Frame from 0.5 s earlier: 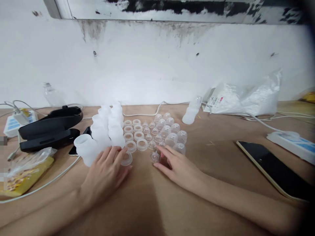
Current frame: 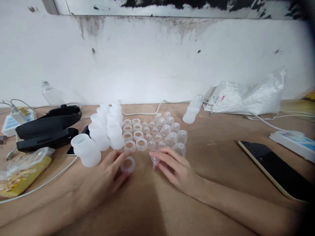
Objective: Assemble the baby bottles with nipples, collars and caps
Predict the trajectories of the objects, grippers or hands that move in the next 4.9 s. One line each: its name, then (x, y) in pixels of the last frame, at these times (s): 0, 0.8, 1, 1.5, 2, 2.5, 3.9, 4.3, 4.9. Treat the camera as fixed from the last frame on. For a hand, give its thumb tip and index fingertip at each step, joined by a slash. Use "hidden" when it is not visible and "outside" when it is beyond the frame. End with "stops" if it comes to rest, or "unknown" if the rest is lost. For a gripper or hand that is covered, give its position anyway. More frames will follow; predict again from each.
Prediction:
translucent screw collar ring: (127, 165) (147, 158) (147, 159) (144, 155) (148, 161) (147, 165) (146, 155) (147, 161) (143, 158)
clear silicone nipple: (155, 161) (156, 150) (154, 152) (145, 155) (149, 160) (147, 164) (146, 158) (147, 161) (143, 153)
left hand: (127, 169)/(133, 155) (150, 168)/(146, 155) (151, 169)/(145, 157) (148, 165)/(140, 155) (149, 171)/(149, 159) (147, 159)/(144, 162) (145, 157)/(143, 156) (147, 158)/(144, 162) (141, 160)/(139, 159)
right hand: (159, 162)/(150, 154) (165, 160)/(153, 149) (163, 163)/(148, 155) (159, 165)/(147, 161) (148, 156)/(145, 152) (146, 160)/(146, 158) (148, 157)/(147, 152) (148, 158)/(150, 159) (144, 163)/(145, 152)

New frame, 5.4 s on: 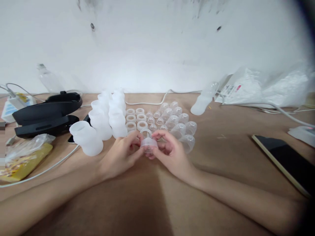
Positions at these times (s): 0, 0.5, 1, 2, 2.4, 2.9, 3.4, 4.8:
translucent screw collar ring: (149, 146) (150, 148) (148, 146) (160, 155) (167, 147) (166, 145) (167, 148) (171, 152)
clear silicone nipple: (148, 139) (150, 147) (148, 150) (167, 151) (176, 145) (175, 144) (176, 148) (181, 153)
frosted baby bottle body: (87, 138) (87, 138) (87, 138) (87, 138) (134, 145) (138, 147) (139, 151) (146, 150)
left hand: (145, 147)/(146, 145) (147, 146)/(147, 148) (147, 148)/(144, 145) (94, 146)/(78, 125) (131, 160)/(131, 136) (138, 160)/(138, 141) (136, 161)/(136, 144) (135, 162)/(135, 136)
right hand: (151, 147)/(151, 138) (151, 144)/(150, 145) (150, 149)/(150, 141) (165, 164)/(160, 140) (169, 153)/(166, 137) (169, 151)/(165, 135) (168, 159)/(166, 140) (166, 163)/(162, 143)

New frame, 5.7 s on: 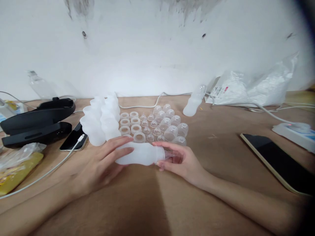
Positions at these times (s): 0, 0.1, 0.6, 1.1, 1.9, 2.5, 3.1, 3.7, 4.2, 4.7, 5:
translucent screw collar ring: (160, 155) (160, 154) (159, 154) (160, 158) (152, 146) (147, 140) (147, 141) (154, 151) (157, 157) (216, 100) (216, 106)
clear silicone nipple: (169, 155) (169, 154) (168, 154) (169, 158) (161, 142) (157, 138) (156, 138) (163, 150) (167, 157) (235, 98) (225, 99)
frosted baby bottle body: (136, 154) (136, 153) (135, 153) (135, 157) (128, 152) (124, 147) (123, 147) (130, 154) (131, 160) (176, 103) (205, 118)
clear dome bottle cap: (179, 142) (179, 142) (179, 142) (179, 142) (178, 146) (179, 132) (173, 138) (165, 150) (169, 157) (239, 97) (227, 97)
left hand: (126, 164)/(132, 146) (127, 167)/(131, 141) (126, 163)/(126, 137) (123, 163)/(131, 147) (123, 162)/(117, 148) (120, 152)/(120, 139) (120, 151)/(120, 140) (125, 158)/(124, 146) (126, 167)/(126, 153) unknown
right hand: (156, 163)/(151, 144) (156, 164)/(152, 144) (157, 165)/(151, 145) (157, 165)/(150, 147) (175, 150)/(179, 139) (190, 129)/(184, 129) (179, 141)/(179, 127) (166, 158)/(164, 142) (167, 167)/(163, 148) (226, 110)/(231, 88) (224, 100)/(229, 92)

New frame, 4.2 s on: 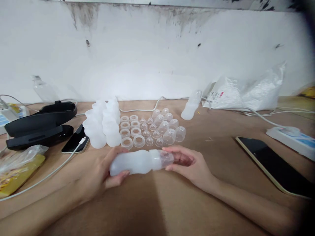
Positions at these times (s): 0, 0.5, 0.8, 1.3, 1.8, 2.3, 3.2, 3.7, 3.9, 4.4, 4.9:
translucent screw collar ring: (156, 159) (209, 106) (212, 110) (205, 107) (206, 105) (204, 108) stops
clear silicone nipple: (165, 159) (224, 105) (219, 104) (211, 99) (213, 96) (209, 99) stops
frosted baby bottle body: (131, 163) (173, 108) (202, 121) (198, 117) stops
clear dome bottle cap: (167, 159) (229, 104) (222, 102) (213, 98) (215, 94) (210, 98) stops
right hand: (165, 169)/(162, 150) (218, 115)/(221, 96) (219, 105)/(223, 98) (206, 100)/(212, 96) (201, 100)/(213, 86) (158, 193)/(145, 162) (157, 192)/(145, 161) (158, 194)/(145, 162) (157, 171)/(150, 146) (158, 144)/(157, 140) (159, 143)/(160, 142)

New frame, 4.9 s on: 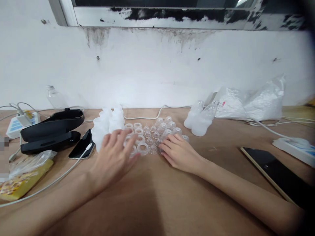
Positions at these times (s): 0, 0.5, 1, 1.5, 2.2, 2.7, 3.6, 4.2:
translucent screw collar ring: (142, 149) (144, 151) (139, 158) (139, 159) (150, 160) (150, 162) (150, 158) (150, 162)
clear silicone nipple: (161, 149) (165, 148) (160, 165) (167, 153) (154, 156) (150, 160) stops
left hand: (135, 148)/(135, 133) (142, 155)/(144, 155) (140, 167)/(139, 151) (140, 166)/(138, 152) (151, 168)/(149, 156) (148, 169)/(148, 159) (149, 159)/(146, 159) (150, 158)/(146, 162)
right hand: (162, 151)/(163, 151) (167, 148)/(163, 144) (161, 169)/(157, 159) (164, 156)/(164, 147) (159, 162)/(147, 157) (154, 156)/(148, 154) (151, 160)/(151, 155) (151, 157)/(151, 159)

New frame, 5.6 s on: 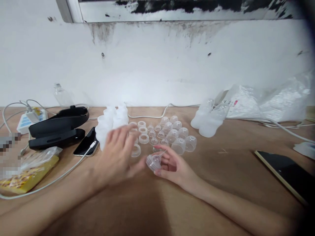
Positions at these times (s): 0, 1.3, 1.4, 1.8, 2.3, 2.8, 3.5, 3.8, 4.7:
translucent screw collar ring: (153, 163) (170, 149) (169, 150) (167, 155) (165, 160) (168, 163) (170, 158) (170, 160) (168, 161)
clear silicone nipple: (157, 158) (174, 150) (174, 151) (175, 154) (174, 159) (177, 164) (179, 159) (180, 161) (177, 162)
frosted baby bottle body: hidden (142, 152) (140, 153) (145, 159) (144, 162) (147, 163) (146, 155) (147, 158) (146, 159)
left hand: (145, 156)/(140, 135) (146, 163)/(142, 153) (146, 160)/(142, 151) (151, 169)/(151, 155) (149, 171)/(151, 163) (149, 173)/(151, 152) (143, 157)/(142, 143) (139, 165)/(148, 154) (139, 165)/(147, 153)
right hand: (154, 172)/(155, 148) (172, 154)/(168, 142) (172, 155)/(167, 142) (167, 165)/(164, 147) (166, 171)/(161, 152) (165, 171)/(160, 154) (166, 167)/(163, 149) (166, 167)/(162, 149) (165, 167)/(159, 153)

